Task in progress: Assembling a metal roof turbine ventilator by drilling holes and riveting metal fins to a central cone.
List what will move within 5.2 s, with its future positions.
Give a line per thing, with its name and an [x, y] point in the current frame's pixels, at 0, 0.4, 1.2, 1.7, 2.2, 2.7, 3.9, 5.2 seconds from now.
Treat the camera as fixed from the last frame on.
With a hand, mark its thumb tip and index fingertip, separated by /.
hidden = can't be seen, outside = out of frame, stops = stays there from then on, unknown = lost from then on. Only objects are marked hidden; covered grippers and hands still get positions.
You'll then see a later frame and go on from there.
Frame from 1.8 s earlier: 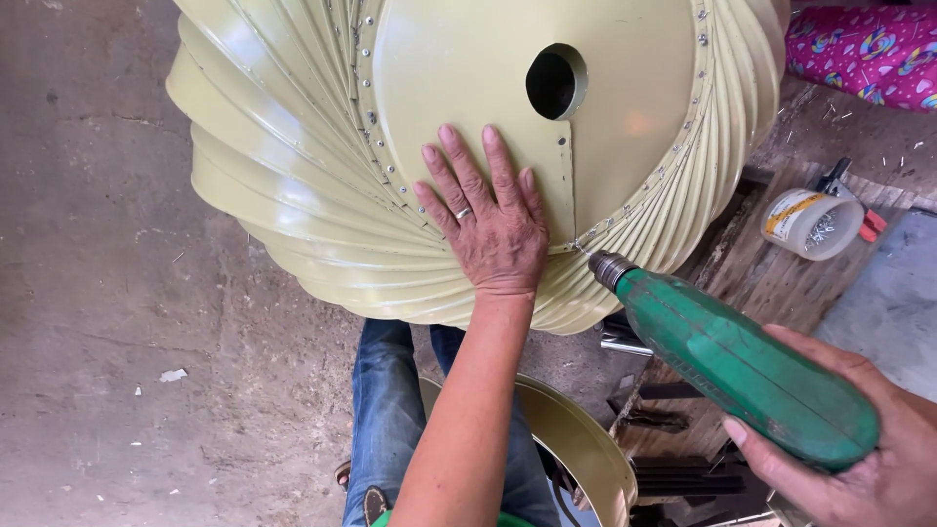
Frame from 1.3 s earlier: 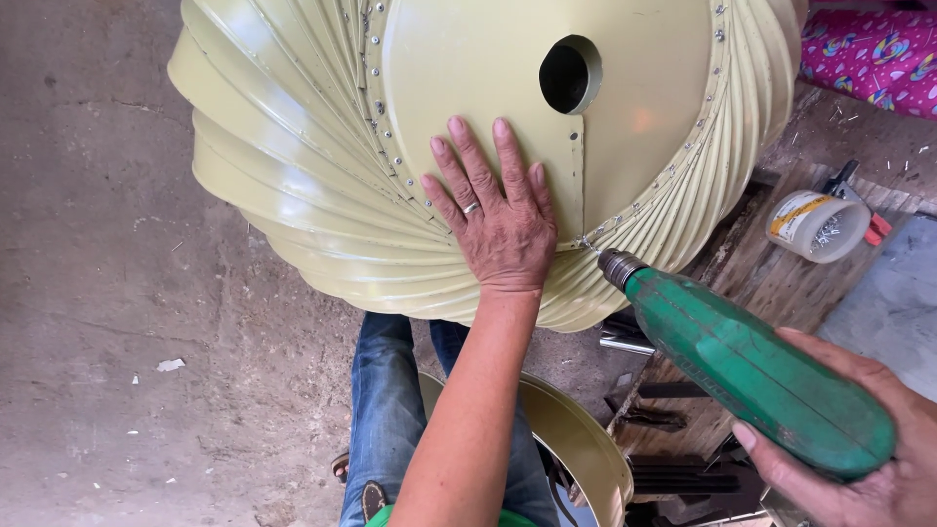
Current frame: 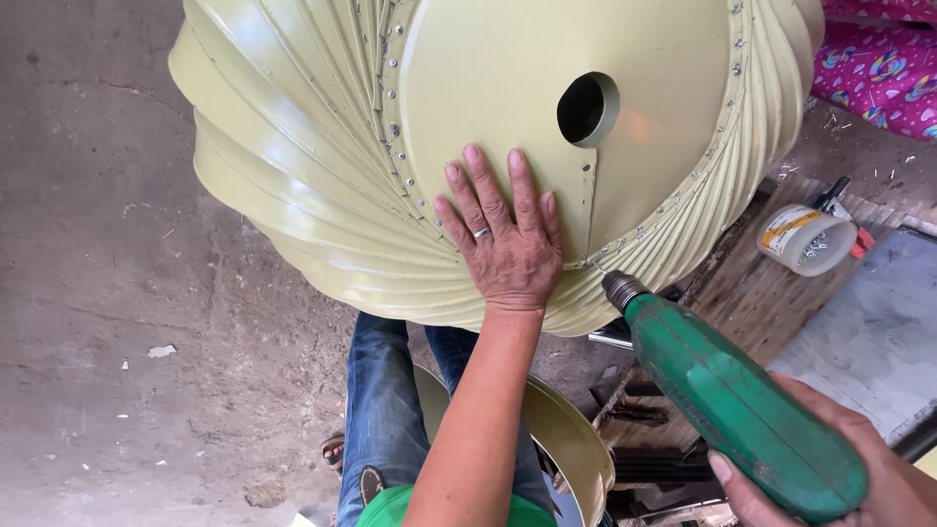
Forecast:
green electric drill: [736, 400] [749, 394] [756, 391] [761, 390] [760, 387] [768, 387] [781, 388] [739, 376]
left hand: [544, 193]/[511, 150] [547, 192]/[513, 150] [547, 191]/[514, 150] [549, 191]/[517, 150] [550, 189]/[517, 148] [553, 187]/[519, 144] [559, 188]/[527, 146] [565, 185]/[533, 144]
right hand: [725, 468]/[724, 386] [737, 466]/[749, 380] [743, 445]/[798, 375] [753, 445]/[805, 370] [749, 438]/[804, 370] [763, 445]/[801, 365] [765, 447]/[781, 370] [718, 440]/[745, 350]

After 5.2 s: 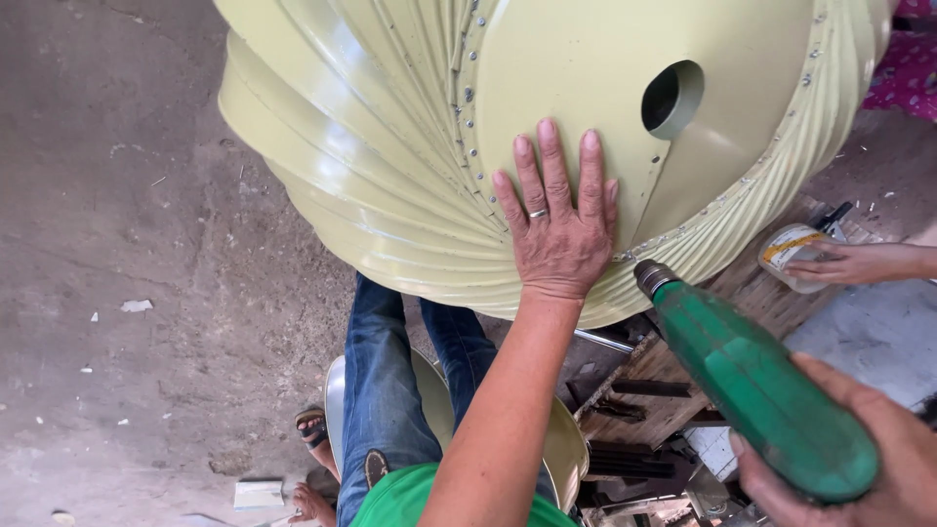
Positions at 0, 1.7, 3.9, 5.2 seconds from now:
green electric drill: [758, 384] hidden [822, 248] [773, 327]
left hand: [610, 181]/[588, 135] [604, 149]/[581, 98] [604, 149]/[577, 105] [601, 161]/[576, 115]

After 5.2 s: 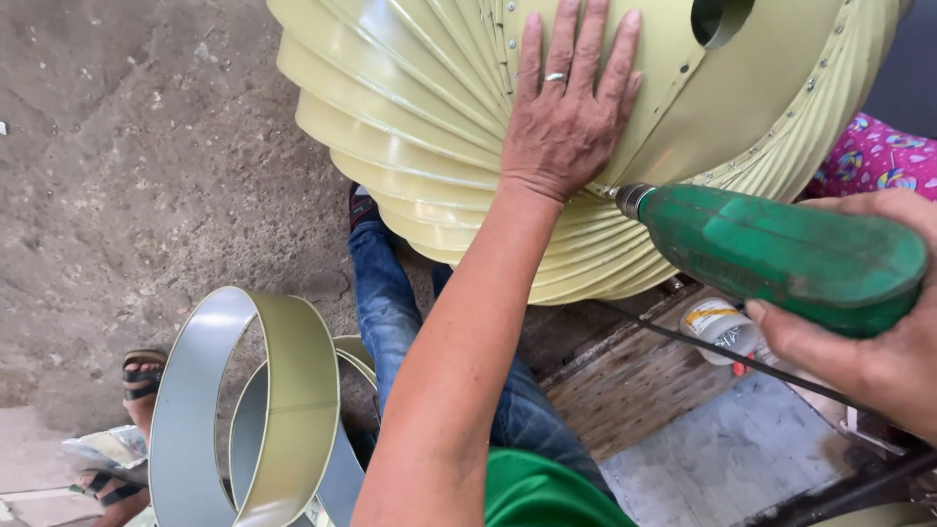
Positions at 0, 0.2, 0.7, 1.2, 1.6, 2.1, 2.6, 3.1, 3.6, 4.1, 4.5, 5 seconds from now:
green electric drill: [776, 252] [759, 270] [709, 272] [736, 436] [646, 459] [648, 439] [702, 421] stops
white plastic tub of rivets: [720, 331] [720, 331] [720, 331] [720, 331] [720, 331] [720, 331] [717, 343] [703, 353] [718, 337] [721, 341] [718, 342] [713, 335]
left hand: [630, 81]/[627, 14] [628, 84]/[624, 18] [626, 88]/[625, 25] [595, 113]/[600, 63] [604, 150]/[604, 120] [703, 340]/[688, 303] [689, 335]/[700, 308] [693, 342]/[692, 319] [698, 345]/[678, 324] [698, 344]/[677, 326] [696, 348]/[679, 319] [688, 345]/[681, 306]
right hand: [756, 311]/[793, 224] [739, 327]/[783, 243] [712, 330]/[748, 240] [747, 468]/[734, 441] [672, 468]/[648, 444] [662, 457]/[640, 443] [708, 364]/[701, 354] [678, 364]/[678, 350] [703, 347]/[696, 339] [684, 351]/[697, 340] [691, 349]/[711, 328] [697, 346]/[708, 326]

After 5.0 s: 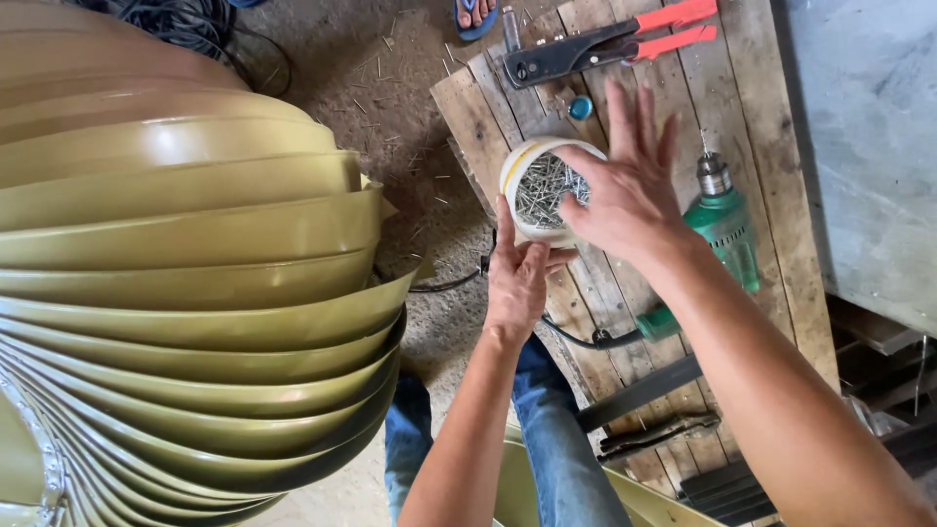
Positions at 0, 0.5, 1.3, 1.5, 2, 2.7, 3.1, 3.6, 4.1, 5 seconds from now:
white plastic tub of rivets: [549, 190] [557, 189] outside outside hidden hidden hidden outside outside outside
left hand: [539, 241]/[494, 198] [538, 240]/[496, 193] outside/[272, 480] outside unknown
right hand: [568, 208]/[556, 162] [565, 223]/[562, 194] outside/[497, 434] outside unknown

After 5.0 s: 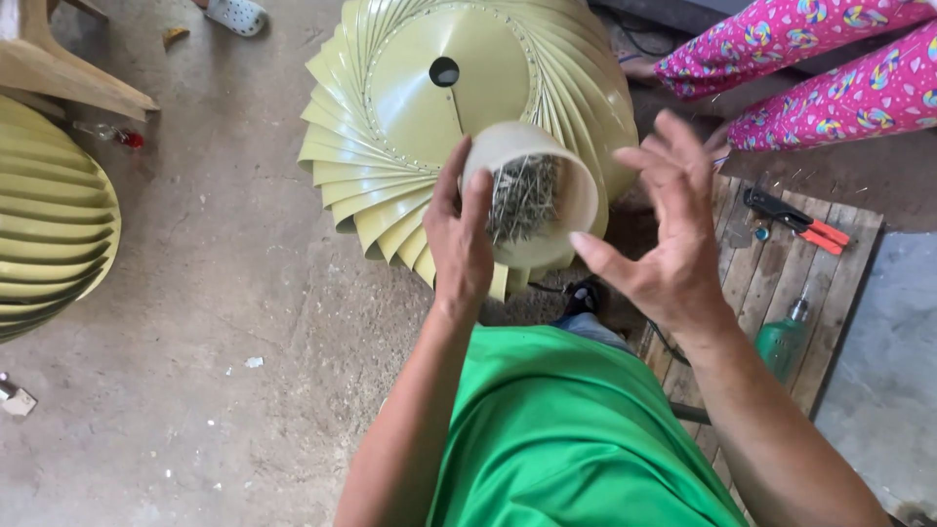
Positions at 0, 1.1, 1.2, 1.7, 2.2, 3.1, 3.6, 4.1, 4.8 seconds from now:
white plastic tub of rivets: [529, 195] [521, 208] [512, 207] [514, 180] [515, 177] [498, 183] [504, 184] [514, 182] [513, 201]
left hand: [479, 173]/[468, 140] [485, 165]/[475, 129] [454, 157]/[462, 125] [431, 182]/[437, 137] [458, 182]/[452, 143] [447, 186]/[439, 147] [451, 185]/[435, 145] [463, 193]/[447, 153] [462, 210]/[446, 164]
right hand: [582, 242]/[620, 152] [570, 198]/[586, 138] [561, 208]/[557, 140] [563, 217]/[566, 133] [526, 182]/[520, 162] [495, 222]/[503, 188] [520, 216]/[506, 177] [520, 223]/[513, 184] [529, 267]/[505, 222]

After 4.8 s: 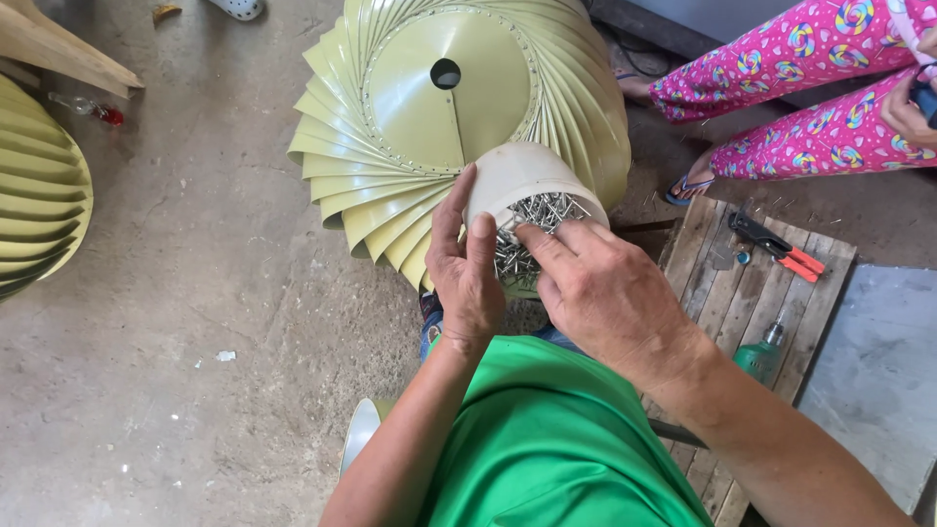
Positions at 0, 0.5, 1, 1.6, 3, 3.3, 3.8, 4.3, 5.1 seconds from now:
white plastic tub of rivets: [531, 209] [525, 232] [533, 186] [526, 174] [524, 204] [533, 188] [531, 200] stops
left hand: [483, 213]/[468, 169] [478, 184]/[486, 149] [461, 183]/[464, 143] [484, 173]/[472, 135] [484, 185]/[471, 156] [480, 187]/[473, 160] [487, 197]/[477, 165] [483, 207]/[474, 168] [484, 207]/[476, 169]
right hand: [542, 274]/[523, 228] [562, 261]/[566, 155] [539, 255]/[558, 167] [500, 230]/[518, 184] [548, 211]/[560, 181] [513, 214]/[506, 184] [532, 263]/[506, 219] [538, 280]/[518, 243] [543, 264]/[513, 223]

